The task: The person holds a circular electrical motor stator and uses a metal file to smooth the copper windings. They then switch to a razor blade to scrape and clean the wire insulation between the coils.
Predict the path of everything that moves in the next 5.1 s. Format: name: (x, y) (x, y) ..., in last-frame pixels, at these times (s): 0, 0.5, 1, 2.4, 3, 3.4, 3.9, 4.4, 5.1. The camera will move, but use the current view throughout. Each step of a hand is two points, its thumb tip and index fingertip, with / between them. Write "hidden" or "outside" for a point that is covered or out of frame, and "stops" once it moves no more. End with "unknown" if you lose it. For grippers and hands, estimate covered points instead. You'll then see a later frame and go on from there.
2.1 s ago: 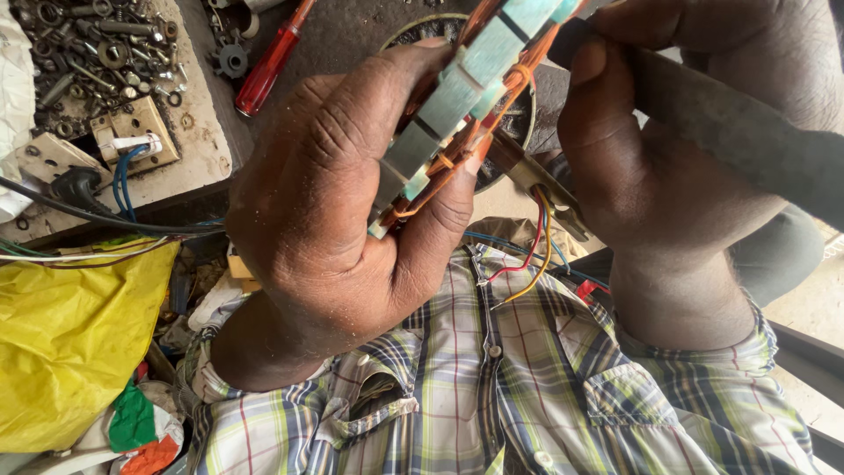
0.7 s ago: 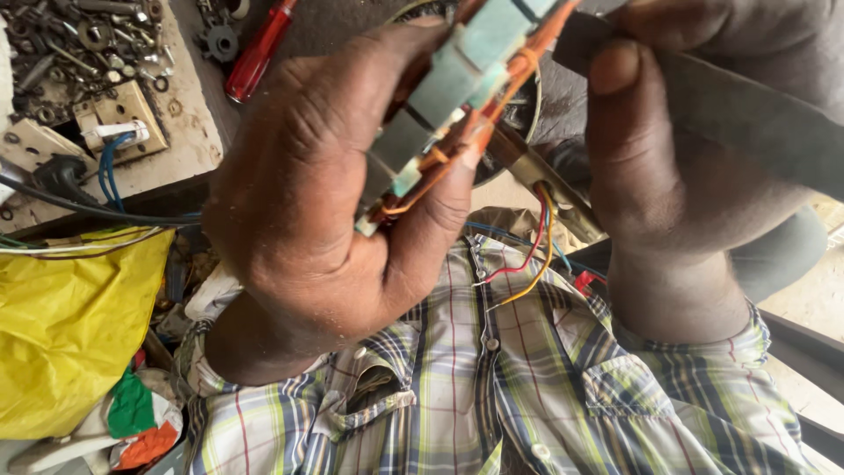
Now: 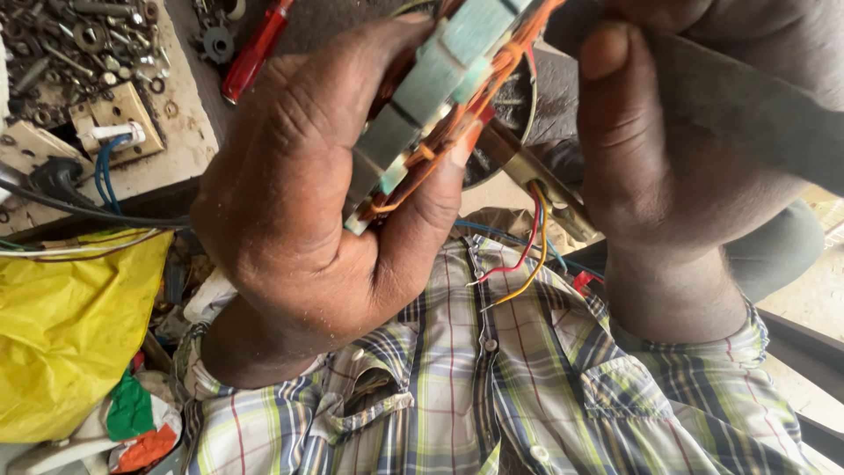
circular motor stator with copper windings: (448, 90) (446, 92) (451, 65) (463, 101) (472, 94) (446, 103) (445, 114) (435, 100) (426, 96)
flat metal hacksaw blade: (738, 106) (738, 104) (776, 143) (791, 220) (804, 215) (834, 293) (634, 288) (645, 261) (661, 245)
left hand: (432, 139)/(384, 52) (424, 150)/(382, 53) (433, 119)/(376, 41) (396, 164)/(322, 89) (408, 172)/(332, 94) (361, 145)/(294, 58) (339, 142)/(277, 44) (348, 141)/(279, 51) (346, 146)/(279, 61)
right hand: (606, 55)/(641, 41) (606, 65)/(643, 46) (619, 61)/(654, 34) (609, 134)/(681, 111) (611, 126)/(674, 96) (661, 190)/(683, 159) (625, 180)/(606, 121) (620, 153)/(590, 108) (634, 119)/(601, 78)

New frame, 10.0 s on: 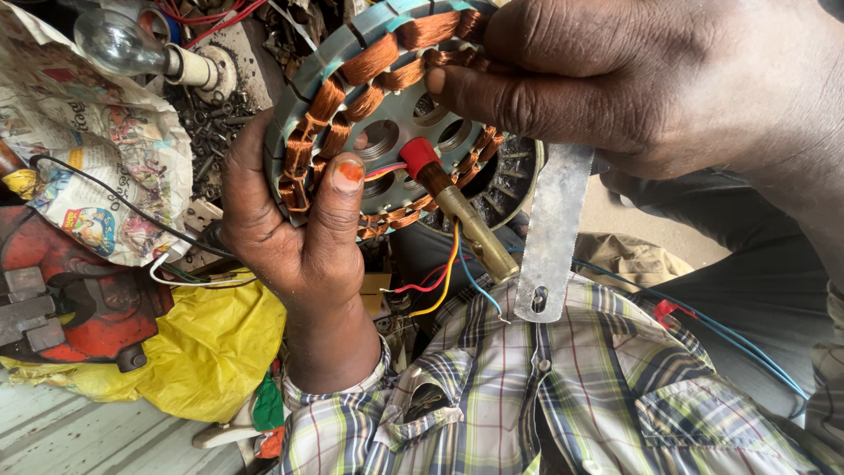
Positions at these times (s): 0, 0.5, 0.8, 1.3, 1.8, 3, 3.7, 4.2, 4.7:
circular motor stator with copper windings: (390, 116) (389, 114) (390, 116) (389, 120) (422, 129) (405, 128) (435, 129) (429, 151) (442, 154)
flat metal hacksaw blade: (561, 193) (556, 191) (584, 197) (597, 211) (687, 271) (828, 200) (660, 217) (534, 244) (479, 246)
left hand: (346, 159)/(297, 117) (346, 157)/(294, 115) (349, 162)/(300, 120) (337, 169)/(290, 131) (368, 187)/(317, 149) (342, 169)/(306, 130) (390, 110)/(407, 53) (410, 103)/(442, 72) (446, 128)/(491, 78)
right hand: (519, 112)/(459, 78) (522, 112)/(459, 76) (524, 106)/(476, 92) (536, 131)/(492, 101) (579, 152)/(561, 81) (705, 194)/(657, 122) (592, 235)/(550, 177) (527, 279)/(478, 235) (479, 286)/(433, 245)

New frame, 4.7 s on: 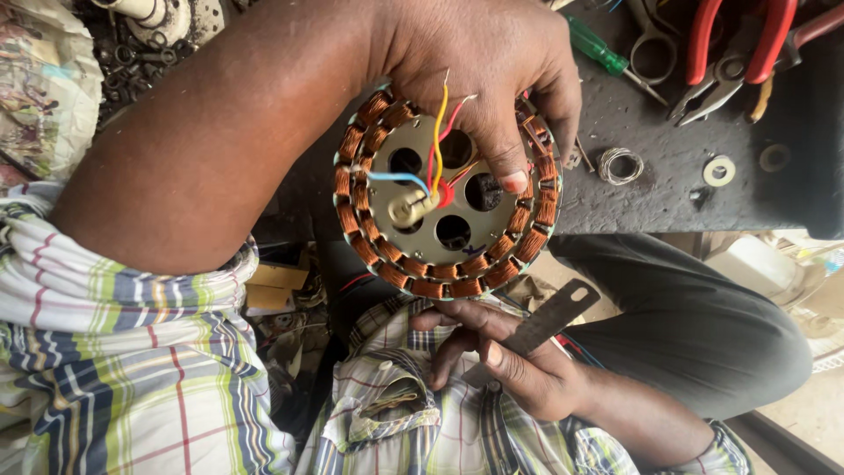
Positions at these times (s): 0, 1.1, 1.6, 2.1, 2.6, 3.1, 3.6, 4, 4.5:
circular motor stator with copper windings: (446, 187) (464, 219) (582, 180) stops
flat metal hacksaw blade: (531, 332) (711, 358) (717, 346) (738, 324) hidden hidden hidden (723, 72) (723, 72)
left hand: (508, 194)/(556, 156) (552, 238)/(620, 182) (503, 115)/(555, 19) (401, 239)/(368, 167) (474, 298)/(462, 256) (347, 263)/(323, 259) (269, 226)/(181, 215) (244, 208)/(131, 184) (258, 215)/(172, 200)
right hand: (493, 353)/(450, 300) (661, 372)/(566, 339) (719, 340)/(621, 316) (641, 329)/(664, 308) (680, 235)/(720, 175) (544, 214)/(557, 153) (573, 234)/(592, 178) (722, 242)/(784, 187) (702, 283)/(771, 234)

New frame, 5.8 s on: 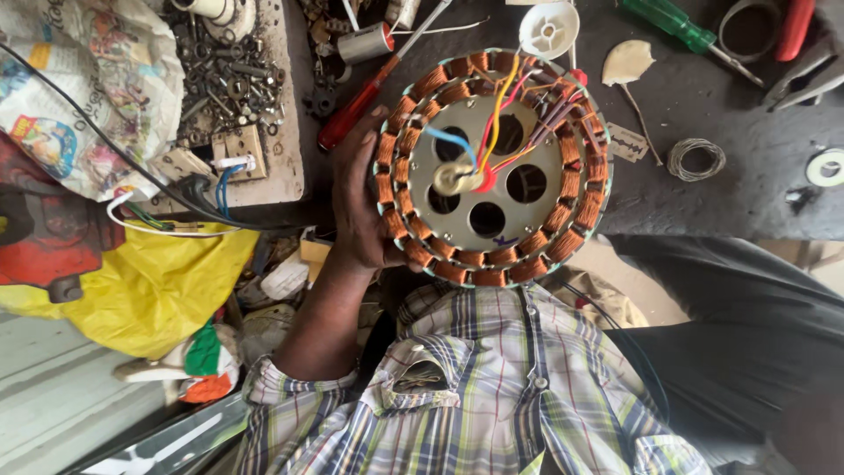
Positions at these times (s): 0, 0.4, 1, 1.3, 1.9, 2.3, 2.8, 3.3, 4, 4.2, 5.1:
circular motor stator with copper windings: (491, 169) (495, 163) (493, 162) (491, 179) (491, 180) (499, 171) (501, 172) (505, 170) stops
flat metal hacksaw blade: hidden hidden (790, 301) (776, 289) (742, 305) (734, 288) (718, 287) (718, 294) (711, 298) (712, 302) (712, 312)
left hand: (421, 263)/(368, 129) (427, 259)/(377, 131) (430, 252)/(373, 127) (427, 222)/(368, 138) (435, 242)/(372, 147) (439, 257)/(382, 139) stops

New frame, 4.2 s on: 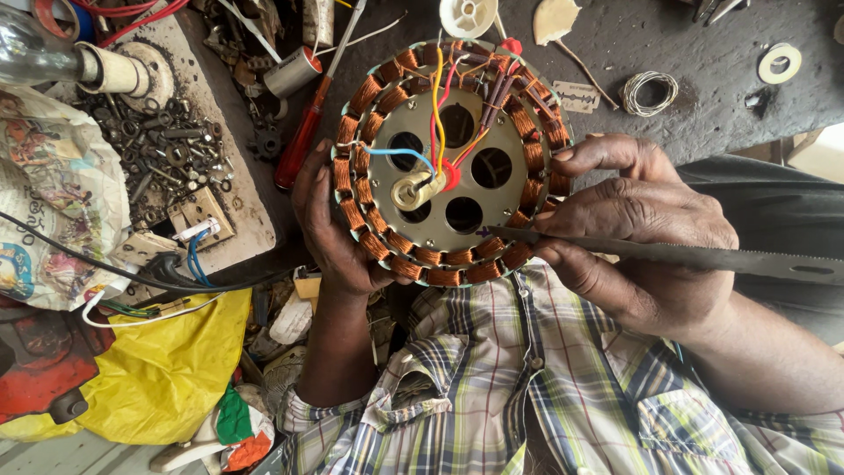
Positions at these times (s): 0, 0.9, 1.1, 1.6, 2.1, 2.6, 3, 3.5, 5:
circular motor stator with copper windings: (451, 164) (453, 159) (456, 156) (460, 157) (462, 154) (463, 150) (466, 153) stops
flat metal hacksaw blade: (673, 255) (676, 263) (686, 256) (683, 258) (647, 333) (616, 326) (616, 319) (615, 318) (621, 322)
left hand: (413, 274)/(321, 169) (411, 273)/(320, 165) (413, 270)/(322, 164) (414, 267)/(324, 168) (418, 263)/(332, 172) (419, 246)/(348, 177) stops
right hand: (549, 259)/(555, 234) (552, 255)/(560, 231) (569, 246)/(583, 217) (570, 256)/(587, 233) (601, 308)/(615, 283) (555, 283)/(564, 278) (563, 292)/(562, 272) (553, 283)/(557, 267) (559, 283)/(568, 271)

